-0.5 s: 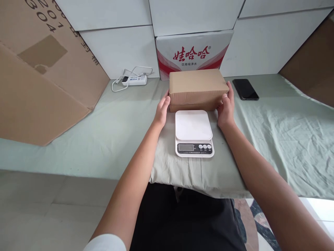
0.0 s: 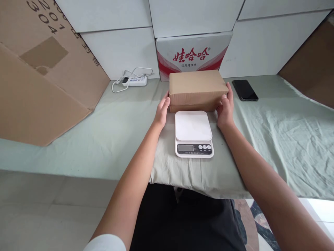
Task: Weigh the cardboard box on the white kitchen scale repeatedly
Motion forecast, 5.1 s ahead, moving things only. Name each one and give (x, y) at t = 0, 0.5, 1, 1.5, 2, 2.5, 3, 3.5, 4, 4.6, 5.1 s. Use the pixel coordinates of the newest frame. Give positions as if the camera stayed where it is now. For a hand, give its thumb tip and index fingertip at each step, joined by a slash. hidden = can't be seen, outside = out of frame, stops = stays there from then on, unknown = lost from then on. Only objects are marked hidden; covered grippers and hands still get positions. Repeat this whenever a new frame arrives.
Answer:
small plain brown cardboard box: (197, 90) (197, 90) (212, 80) (203, 110) stops
left hand: (169, 95)/(173, 90) (170, 96)/(174, 90) (167, 114)/(169, 87) (163, 133)/(167, 112) (164, 133)/(167, 113) (164, 132)/(169, 113) (164, 131)/(166, 112) (165, 131)/(166, 112) (165, 131)/(166, 112) (166, 132)/(167, 112) (164, 132)/(164, 111)
right hand: (223, 97)/(224, 83) (222, 98)/(224, 82) (239, 114)/(265, 72) (227, 127)/(242, 102) (227, 128)/(241, 105) (228, 128)/(239, 106) (229, 127)/(240, 105) (229, 128)/(240, 106) (228, 128)/(239, 107) (228, 128)/(242, 104) (237, 128)/(248, 102)

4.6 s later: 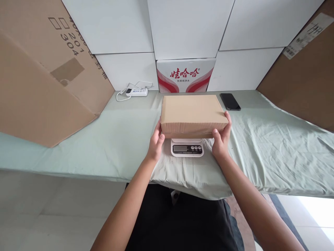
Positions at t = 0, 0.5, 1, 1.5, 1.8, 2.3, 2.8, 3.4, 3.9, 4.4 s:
small plain brown cardboard box: (193, 116) (193, 116) (193, 117) (197, 101) (188, 97) (188, 101) (188, 101) (188, 101) (188, 101) (187, 98)
left hand: (163, 132)/(164, 117) (161, 133)/(162, 116) (160, 132)/(161, 116) (158, 116)/(165, 103) (166, 100)/(168, 97) (166, 104)/(167, 100) (166, 104)/(167, 101) (166, 104)/(167, 101) (164, 105)/(165, 103) (167, 104)/(166, 98)
right hand: (212, 130)/(223, 112) (219, 130)/(227, 111) (226, 128)/(232, 112) (226, 117)/(232, 96) (206, 102)/(215, 87) (201, 106)/(210, 94) stops

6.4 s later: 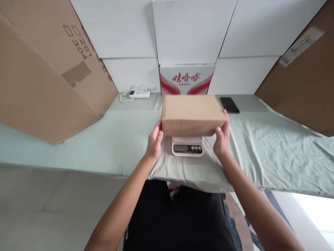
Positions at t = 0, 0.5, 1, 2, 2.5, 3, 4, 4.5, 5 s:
small plain brown cardboard box: (193, 115) (190, 98) (189, 100) (188, 99) (188, 100) (189, 100) (195, 91) (195, 113) (195, 115)
left hand: (160, 127)/(165, 116) (165, 100)/(169, 101) (158, 100)/(160, 99) (164, 101)/(169, 101) (166, 102)/(169, 101) (166, 104)/(169, 102) (171, 105)/(170, 93) (168, 132)/(167, 116) (168, 133)/(166, 117)
right hand: (217, 125)/(221, 107) (204, 102)/(209, 91) (208, 104)/(214, 94) (204, 104)/(209, 95) (203, 106)/(209, 94) (202, 105)/(206, 95) (209, 105)/(222, 86) (214, 129)/(224, 111) (215, 127)/(223, 112)

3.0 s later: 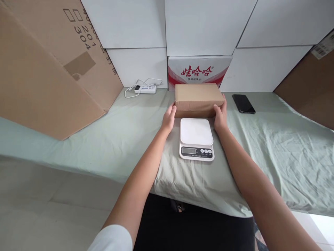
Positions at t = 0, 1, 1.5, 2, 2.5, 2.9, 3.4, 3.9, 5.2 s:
small plain brown cardboard box: (198, 100) (207, 91) (207, 116) (207, 118) (205, 118) (205, 118) (206, 118) (205, 85) (198, 101)
left hand: (174, 104)/(177, 102) (181, 107)/(179, 93) (176, 137)/(175, 119) (177, 137)/(174, 120) (174, 138)/(169, 119) (174, 137)/(170, 119) (176, 138)/(174, 120) (176, 97)/(177, 90) (169, 102)/(166, 99)
right hand: (213, 106)/(218, 95) (223, 107)/(239, 87) (229, 136)/(241, 116) (229, 134)/(239, 117) (236, 134)/(245, 115) (243, 130)/(249, 114) (235, 136)/(240, 115) (231, 99)/(238, 78) (219, 105)/(225, 95)

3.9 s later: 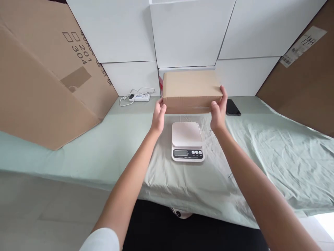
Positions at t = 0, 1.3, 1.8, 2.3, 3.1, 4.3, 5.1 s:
small plain brown cardboard box: (192, 91) (188, 106) (188, 106) (188, 107) (188, 107) (197, 111) (194, 121)
left hand: (165, 103)/(167, 97) (161, 109)/(159, 106) (165, 109)/(167, 106) (164, 109)/(165, 107) (167, 109)/(170, 107) (162, 129)/(165, 115) (159, 135)/(159, 123)
right hand: (214, 103)/(219, 85) (206, 109)/(212, 99) (206, 110)/(208, 102) (206, 111)/(208, 103) (203, 112)/(204, 108) (212, 133)/(227, 108) (218, 136)/(226, 120)

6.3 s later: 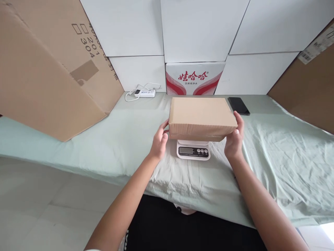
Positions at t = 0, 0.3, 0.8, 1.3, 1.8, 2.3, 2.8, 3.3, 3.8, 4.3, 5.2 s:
small plain brown cardboard box: (201, 119) (202, 110) (197, 102) (196, 103) (196, 103) (196, 103) (196, 103) (197, 103) (197, 99) (205, 113) (203, 117)
left hand: (166, 132)/(171, 120) (163, 122)/(173, 113) (173, 102)/(176, 102) (172, 104)/(174, 104) (173, 105)/(173, 103) (171, 105)/(171, 102) (172, 105)/(172, 103) (173, 105)/(173, 104) (179, 108)/(175, 101) (176, 139)/(173, 117) (174, 140)/(171, 121)
right hand: (233, 130)/(233, 113) (229, 125)/(235, 104) (211, 108)/(219, 94) (208, 111)/(213, 99) (209, 110)/(212, 100) (213, 111)/(217, 102) (212, 110)/(217, 104) (210, 112)/(214, 104) (208, 110)/(217, 95) (223, 133)/(239, 109) (217, 139)/(233, 114)

